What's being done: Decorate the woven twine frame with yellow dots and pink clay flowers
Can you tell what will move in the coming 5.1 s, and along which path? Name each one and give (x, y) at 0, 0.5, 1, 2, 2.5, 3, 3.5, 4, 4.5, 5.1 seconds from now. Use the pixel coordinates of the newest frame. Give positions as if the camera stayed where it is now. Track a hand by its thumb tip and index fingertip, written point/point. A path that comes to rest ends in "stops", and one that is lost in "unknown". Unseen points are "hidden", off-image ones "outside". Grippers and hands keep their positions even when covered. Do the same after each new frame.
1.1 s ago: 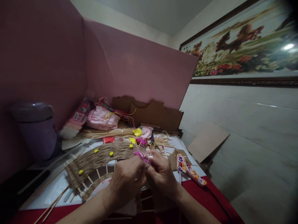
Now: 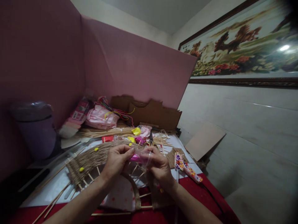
clear plastic bag of pink clay: (139, 157) (137, 160) (138, 158) (138, 162) (138, 157) (138, 161) (139, 165) stops
right hand: (146, 163)/(140, 157) (142, 167)/(136, 162) (143, 165)/(137, 162) (147, 172)/(131, 161) (149, 167)/(140, 164) (147, 171)/(134, 163) (147, 174)/(132, 168) (146, 172)/(135, 162) (145, 173)/(133, 163) (147, 172)/(135, 169)

